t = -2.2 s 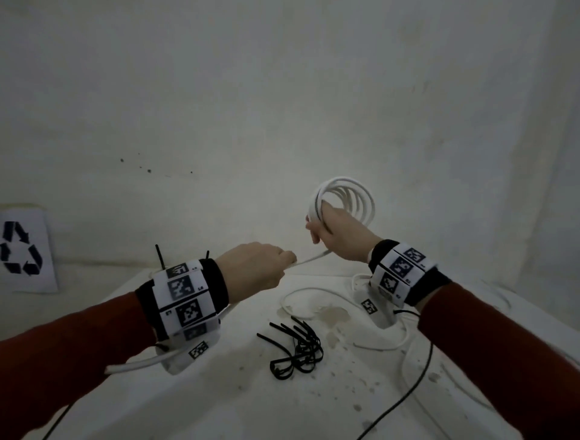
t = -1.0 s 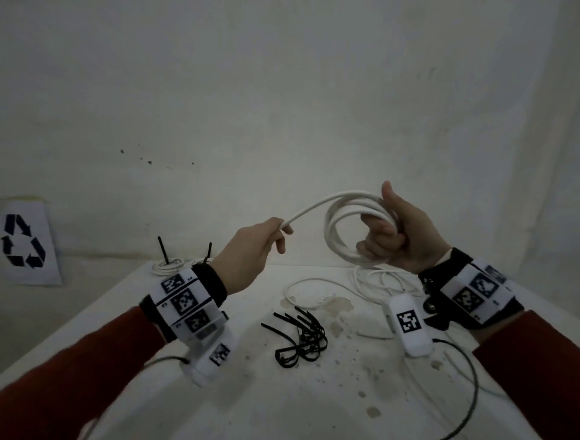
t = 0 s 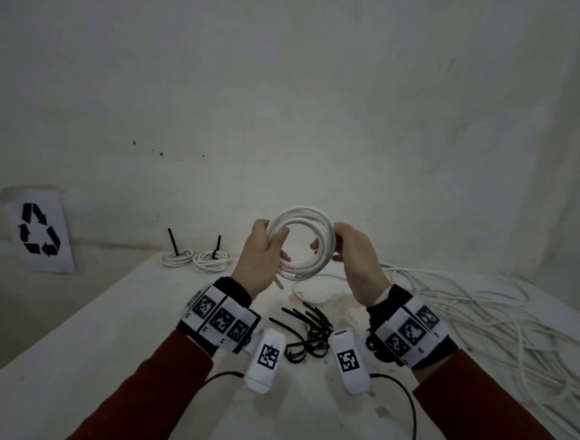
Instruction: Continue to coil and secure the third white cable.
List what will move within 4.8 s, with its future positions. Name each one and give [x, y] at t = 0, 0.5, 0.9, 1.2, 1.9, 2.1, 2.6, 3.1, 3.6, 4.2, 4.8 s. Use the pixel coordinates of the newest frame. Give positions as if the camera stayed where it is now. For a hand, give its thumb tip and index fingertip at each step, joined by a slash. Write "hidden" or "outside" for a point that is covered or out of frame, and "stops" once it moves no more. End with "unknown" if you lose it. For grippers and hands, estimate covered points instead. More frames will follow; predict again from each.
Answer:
white cable: [301, 242] [308, 263] [316, 265] [302, 280] [256, 306] [253, 300] [257, 283] [291, 276] [304, 286] [308, 290] [309, 290]
black zip tie: hidden hidden hidden hidden hidden hidden [313, 278] [291, 246] [308, 248] stops
left hand: [282, 224]/[281, 229] [316, 234]/[309, 239] [300, 230]/[312, 255] [288, 242]/[293, 269] [252, 268]/[251, 294] [245, 263]/[246, 288] [246, 249]/[248, 272] [279, 238]/[281, 264] [313, 256]/[293, 277] [308, 252]/[300, 276] [304, 249]/[293, 272]
right hand: [337, 224]/[316, 242] [334, 218]/[325, 251] [348, 230]/[331, 255] [330, 253]/[313, 279] [288, 365]/[295, 352] [284, 354]/[295, 350] [312, 279]/[309, 286] [296, 259]/[293, 252] [310, 252]/[304, 250] [315, 254]/[318, 250] [315, 251]/[314, 246]

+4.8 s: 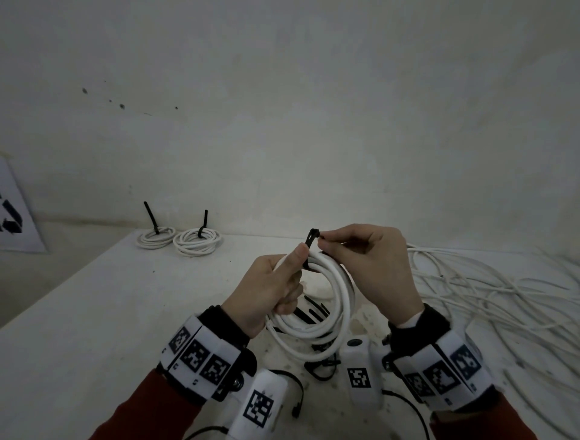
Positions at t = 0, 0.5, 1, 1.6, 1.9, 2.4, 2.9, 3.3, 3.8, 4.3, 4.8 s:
white cable: [314, 306] [306, 307] [296, 309] [284, 290] [279, 275] [284, 279] [269, 290] [280, 289] [310, 267] [299, 281] [299, 287]
black zip tie: [312, 242] [314, 245] [317, 253] [310, 256] [301, 253] [298, 251] [284, 256] [281, 233] [333, 214] [349, 244] [360, 258]
left hand: [306, 245]/[289, 275] [309, 250]/[292, 279] [310, 257]/[312, 275] [311, 269]/[300, 268] [302, 268]/[288, 255] [298, 257]/[280, 271] [279, 252]/[266, 271] [269, 225]/[270, 255] [279, 250]/[304, 259] [262, 250]/[291, 260] [267, 242]/[293, 256]
right hand: [321, 243]/[321, 237] [325, 236]/[324, 243] [319, 244]/[317, 250] [318, 244]/[324, 235] [309, 246]/[300, 263] [302, 262]/[303, 271] [284, 273]/[286, 281] [295, 258]/[305, 246] [347, 234]/[327, 254] [333, 239]/[319, 252] [325, 243]/[307, 234]

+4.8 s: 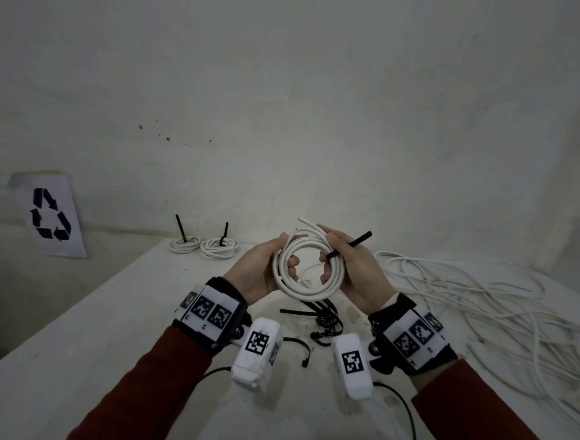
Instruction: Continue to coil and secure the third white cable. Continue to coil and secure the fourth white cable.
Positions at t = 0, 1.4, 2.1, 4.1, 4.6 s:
white cable: [308, 264] [306, 276] [317, 258] [258, 244] [261, 248]
white cable: [399, 274] [399, 274] [399, 274] [399, 274] [377, 281]
black zip tie: [350, 244] [348, 251] [348, 219] [258, 229] [270, 234]
left hand: [287, 234]/[305, 242] [292, 241]/[298, 255] [289, 238]/[294, 245] [261, 265]/[246, 258] [344, 251]/[342, 255]
right hand: [326, 234]/[314, 228] [318, 238]/[306, 239] [335, 228]/[331, 234] [270, 241]/[274, 241] [390, 279]/[403, 270]

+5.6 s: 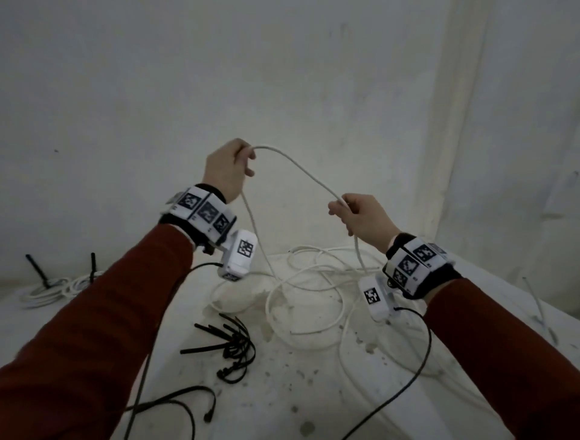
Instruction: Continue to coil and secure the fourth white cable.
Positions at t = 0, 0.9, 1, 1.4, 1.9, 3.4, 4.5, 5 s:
white cable: [299, 167] [321, 145] [314, 139] [293, 111] [299, 147] [399, 205] [441, 78] [393, 110]
left hand: [248, 147]/[254, 159] [269, 196]/[280, 198] [280, 203]/[293, 199] [219, 111]/[234, 144] [200, 144]/[209, 167] [268, 258]/[280, 269] [350, 206]/[367, 206] [373, 190]/[356, 189]
right hand: [329, 202]/[332, 215] [360, 46]/[357, 64] [349, 52]/[341, 79] [343, 129]/[348, 155] [382, 188]/[381, 195] [382, 218]/[379, 219] outside [363, 111]/[364, 131]

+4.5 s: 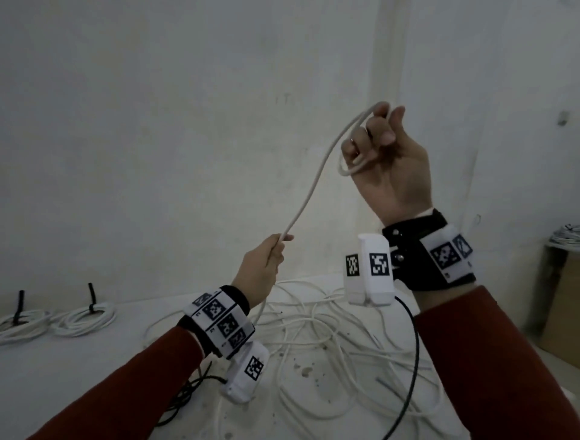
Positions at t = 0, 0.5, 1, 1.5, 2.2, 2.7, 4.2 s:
white cable: [349, 145] [315, 165] [235, 225] [250, 184] [209, 212] [98, 283] [90, 377]
left hand: [281, 240]/[295, 241] [289, 228]/[281, 227] [218, 209]/[237, 198] [130, 217]/[150, 199] [40, 298]/[88, 273] outside/[45, 249] [71, 336]/[61, 365]
right hand: [392, 109]/[376, 109] [283, 168]/[284, 183] [235, 215]/[275, 247] [279, 150]/[261, 166] [182, 196]/[179, 208] [68, 282]/[127, 313] [128, 340]/[123, 358]

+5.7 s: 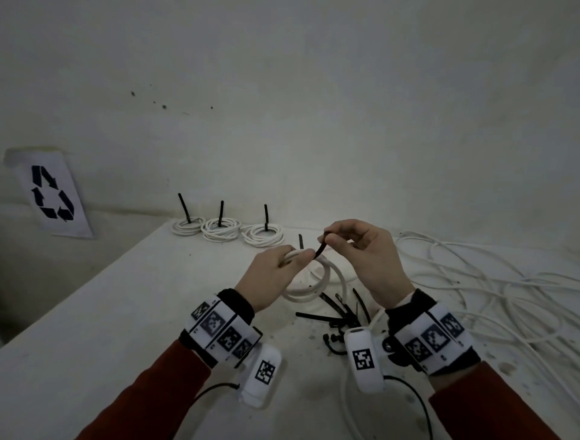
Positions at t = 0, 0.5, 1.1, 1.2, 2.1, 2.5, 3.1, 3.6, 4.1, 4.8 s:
white cable: [308, 276] [326, 281] [329, 292] [328, 292] [327, 290] [326, 290] [324, 291] [321, 289] [319, 294] [308, 258]
black zip tie: [320, 249] [328, 243] [327, 245] [324, 245] [320, 245] [321, 246] [318, 246] [313, 247] [318, 252] [308, 235]
left hand: [315, 250]/[297, 265] [325, 246]/[332, 267] [322, 246]/[332, 271] [323, 246]/[331, 271] [319, 243]/[330, 273] [319, 243]/[328, 271] [318, 243]/[324, 272] [317, 244]/[327, 272] [319, 250]/[315, 268] [311, 239]/[304, 236]
right hand: [326, 237]/[326, 233] [339, 239]/[333, 252] [329, 245]/[331, 244] [329, 245]/[329, 244] [326, 246]/[327, 244] [326, 247]/[328, 246] [325, 245]/[325, 246] [329, 241]/[328, 238] [323, 248]/[346, 236] [314, 244]/[316, 264]

